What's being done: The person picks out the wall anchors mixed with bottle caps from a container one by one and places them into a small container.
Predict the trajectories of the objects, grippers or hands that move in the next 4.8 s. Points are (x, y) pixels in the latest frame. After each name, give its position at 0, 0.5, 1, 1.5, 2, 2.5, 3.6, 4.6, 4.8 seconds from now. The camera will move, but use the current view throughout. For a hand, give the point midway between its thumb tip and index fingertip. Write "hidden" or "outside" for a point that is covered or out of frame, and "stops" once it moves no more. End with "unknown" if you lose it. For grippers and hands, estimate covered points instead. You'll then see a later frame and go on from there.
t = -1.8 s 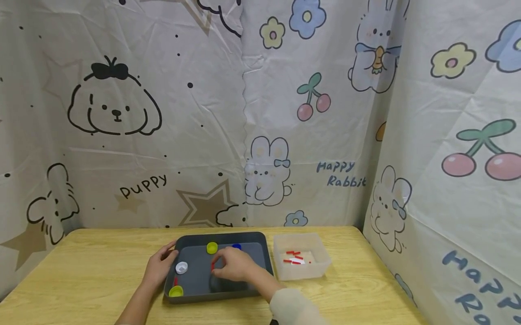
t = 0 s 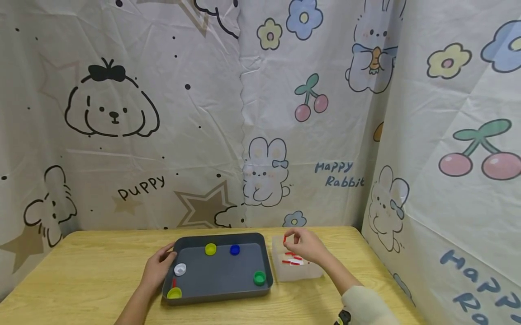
red wall anchor: (285, 240) (304, 238) (310, 241) (309, 243) (309, 243) (308, 250) (311, 260) stops
right hand: (283, 239) (303, 236) (309, 240) (308, 242) (307, 242) (308, 242) (298, 237) (271, 240) (263, 242)

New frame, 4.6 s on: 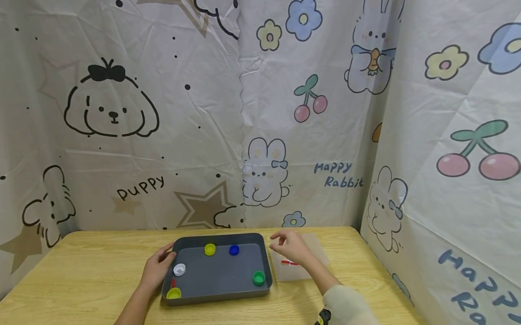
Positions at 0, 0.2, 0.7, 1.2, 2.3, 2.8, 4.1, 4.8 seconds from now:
right hand: (270, 240) (262, 242) (246, 247) (225, 256) (185, 275) (179, 278) stops

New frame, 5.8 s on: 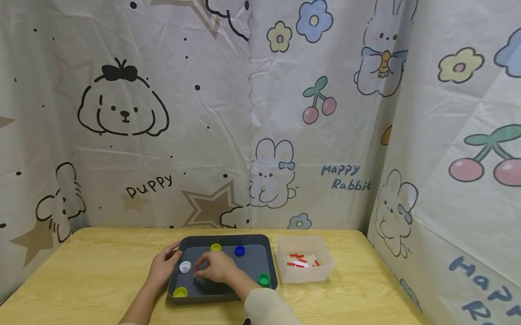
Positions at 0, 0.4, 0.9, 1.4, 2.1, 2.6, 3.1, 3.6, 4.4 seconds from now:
red wall anchor: (195, 271) (202, 267) (208, 264) (215, 260) (229, 255) (239, 251) (251, 245) (261, 242) (279, 244)
right hand: (198, 269) (203, 266) (208, 263) (215, 259) (228, 254) (239, 250) (250, 244) (259, 242) (278, 242)

